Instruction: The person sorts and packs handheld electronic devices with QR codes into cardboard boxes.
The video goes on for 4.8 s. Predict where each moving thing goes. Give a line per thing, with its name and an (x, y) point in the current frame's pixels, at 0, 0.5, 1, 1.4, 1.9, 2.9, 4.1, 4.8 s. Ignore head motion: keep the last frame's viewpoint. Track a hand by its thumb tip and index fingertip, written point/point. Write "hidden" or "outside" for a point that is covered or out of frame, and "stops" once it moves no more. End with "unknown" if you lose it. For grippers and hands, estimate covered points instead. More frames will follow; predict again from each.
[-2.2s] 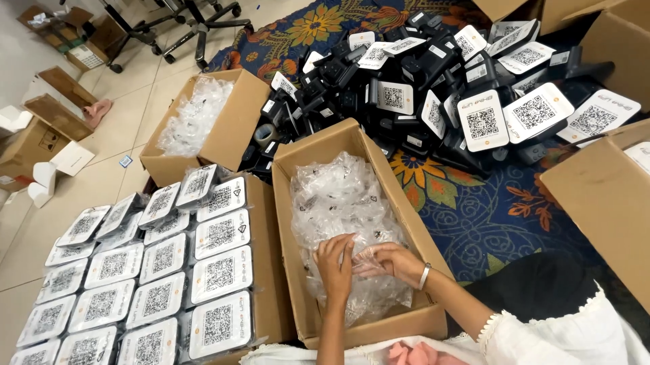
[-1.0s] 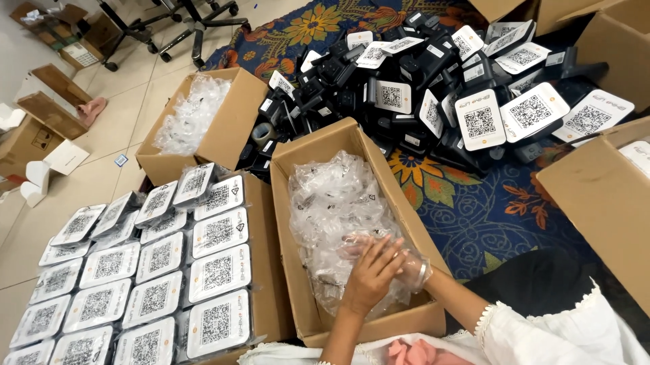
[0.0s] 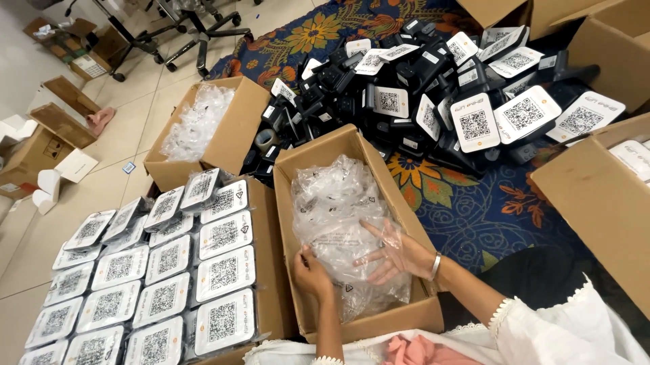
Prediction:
QR code device, white face and black base: (474, 124) (474, 124) (474, 124) (473, 120) (459, 138) (413, 252) (370, 250) (383, 271)
clear plastic bag: (353, 248) (393, 233) (404, 198) (391, 185) (394, 178) (366, 229) (375, 252) (379, 265)
left hand: (306, 246)/(308, 249) (404, 241)/(388, 222) (427, 221)/(442, 205) (433, 199)/(441, 186) (435, 193)/(439, 180) (378, 205)/(378, 204) (407, 257)/(412, 236) (361, 242)/(367, 236)
right hand: (389, 219)/(362, 223) (403, 223)/(390, 214) (458, 189)/(446, 204) (485, 134)/(506, 125) (470, 142)/(485, 134) (444, 249)/(428, 244) (409, 252)/(401, 248) (365, 246)/(368, 247)

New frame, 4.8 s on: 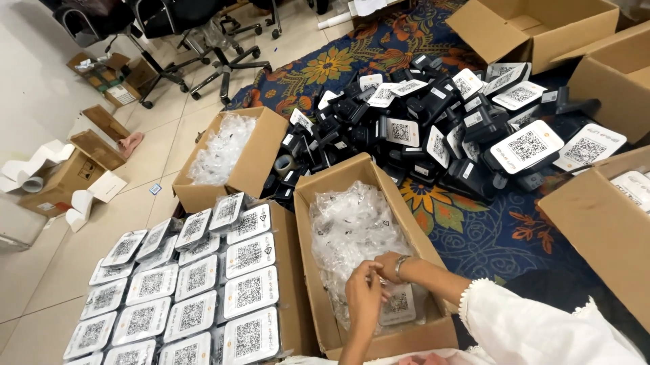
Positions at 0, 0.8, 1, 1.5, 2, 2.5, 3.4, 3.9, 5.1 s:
QR code device, white face and black base: (395, 302) (385, 308) (385, 308) (385, 308) (383, 309) (388, 315) (361, 279) (449, 244) outside
clear plastic bag: (391, 296) (380, 299) (380, 299) (381, 295) (382, 299) (384, 303) (362, 279) (447, 241) outside
left hand: (375, 273)/(380, 267) (340, 274)/(339, 270) (338, 273)/(321, 251) (352, 273)/(358, 269) (371, 283)/(376, 284) (370, 281)/(357, 281) (335, 278)/(342, 281) (410, 252)/(411, 246) outside
right hand: (376, 276)/(380, 277) (407, 255)/(405, 252) (397, 242)/(400, 224) (393, 273)/(384, 270) (388, 292)/(380, 277) (388, 286)/(392, 288) (388, 266)/(387, 258) (464, 261)/(463, 230) outside

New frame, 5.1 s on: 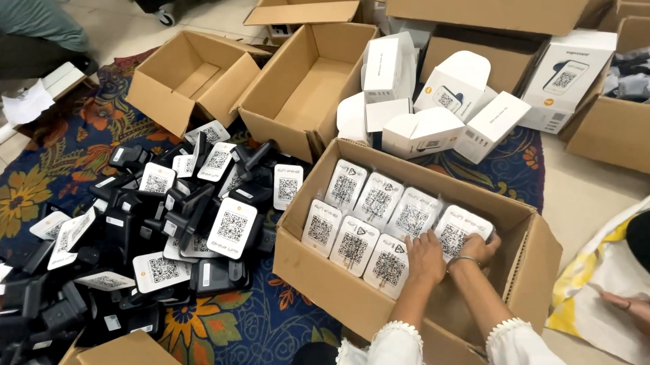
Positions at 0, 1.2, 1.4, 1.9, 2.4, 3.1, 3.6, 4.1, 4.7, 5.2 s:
QR code device, white face and black base: (459, 234) (430, 286) hidden hidden hidden hidden hidden hidden hidden hidden
clear plastic bag: (459, 234) (430, 286) hidden hidden hidden hidden hidden hidden hidden hidden
left hand: (439, 257)/(427, 230) outside outside outside outside outside outside outside outside outside
right hand: (468, 238)/(492, 228) outside/(210, 361) outside outside outside outside outside outside (211, 297)/(215, 270) (220, 295)/(208, 261)

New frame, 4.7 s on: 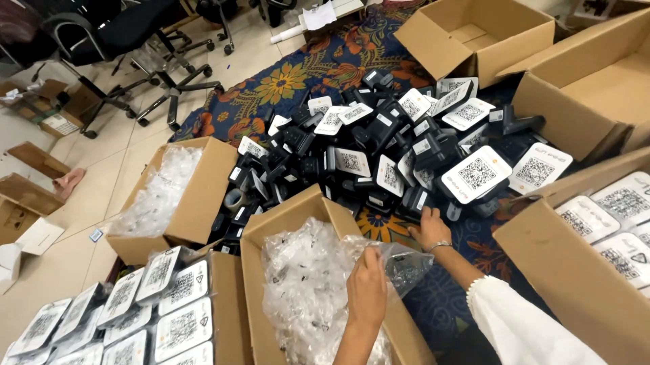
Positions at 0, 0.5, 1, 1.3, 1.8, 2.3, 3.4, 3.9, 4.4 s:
QR code device, white face and black base: (421, 202) (416, 207) (462, 264) (399, 280) (392, 298) (360, 316) (368, 336) (370, 341) (360, 342)
clear plastic bag: (388, 264) (376, 252) (371, 276) (353, 303) (368, 307) (361, 318) (369, 326) (367, 333) (357, 330)
left hand: (380, 261)/(379, 255) (366, 271)/(378, 261) (346, 275)/(359, 246) (345, 279)/(359, 253) (342, 307)/(353, 269) (388, 331)/(402, 282) (346, 314)/(343, 301) (365, 325)/(357, 309) (330, 305)/(337, 308)
right hand: (409, 227)/(424, 208) (418, 231)/(423, 198) (493, 290)/(476, 265) (423, 297)/(414, 265) (405, 296)/(411, 278) (391, 305)/(388, 305) (366, 314)/(361, 295) (361, 304)/(370, 308) (363, 316)/(362, 269)

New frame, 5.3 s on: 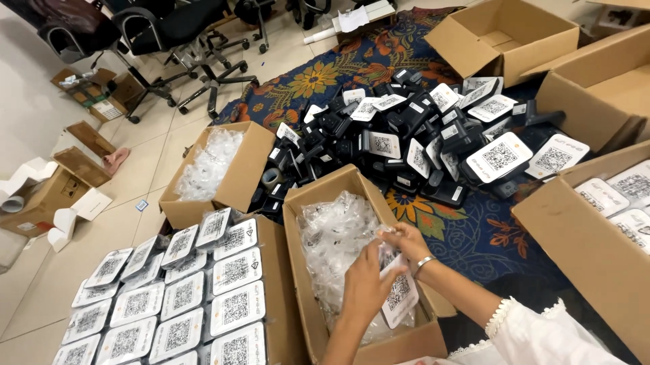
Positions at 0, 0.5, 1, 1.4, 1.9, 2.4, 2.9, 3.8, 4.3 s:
QR code device, white face and black base: (397, 290) (500, 196) outside outside outside stops
clear plastic bag: (395, 279) (501, 200) outside outside outside stops
clear plastic bag: hidden hidden hidden hidden hidden hidden (361, 275) (417, 241) (443, 220)
left hand: (393, 266)/(377, 242) (467, 197)/(458, 192) (636, 196)/(632, 181) (635, 208)/(623, 193) (543, 187)/(537, 170) (354, 258)/(348, 246) (354, 266)/(354, 262) (402, 205)/(402, 209) (449, 206)/(443, 191)
right hand: (381, 233)/(386, 231) (545, 211)/(568, 206) outside (643, 200)/outside (568, 193)/(612, 174) (377, 271)/(372, 261) (367, 288)/(364, 255) (429, 222)/(405, 222) (432, 234)/(423, 223)

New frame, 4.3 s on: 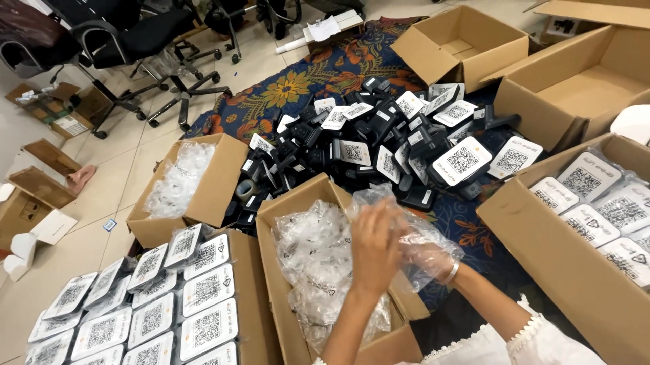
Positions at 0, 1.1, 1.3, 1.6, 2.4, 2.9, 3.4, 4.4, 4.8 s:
QR code device, white face and black base: (461, 161) (461, 161) (461, 161) (461, 161) (459, 170) (464, 169) (433, 228) (420, 258) (467, 193)
clear plastic bag: (404, 235) (378, 232) (376, 237) (378, 231) (388, 202) (414, 200) (401, 211) (395, 215) (404, 216)
left hand: (405, 226)/(399, 211) (320, 211)/(323, 213) (324, 219)/(316, 223) (418, 239)/(396, 215) (412, 209)/(417, 203) (400, 212)/(403, 191) (383, 216)/(386, 196) (379, 220)/(382, 199) (383, 220)/(394, 190)
right hand: (397, 248)/(389, 236) (430, 223)/(418, 205) (424, 227)/(412, 206) (416, 228)/(406, 210) (440, 187)/(433, 202) (454, 182)/(451, 187) (447, 239)/(454, 241) (433, 250)/(442, 263) (498, 198)/(482, 208)

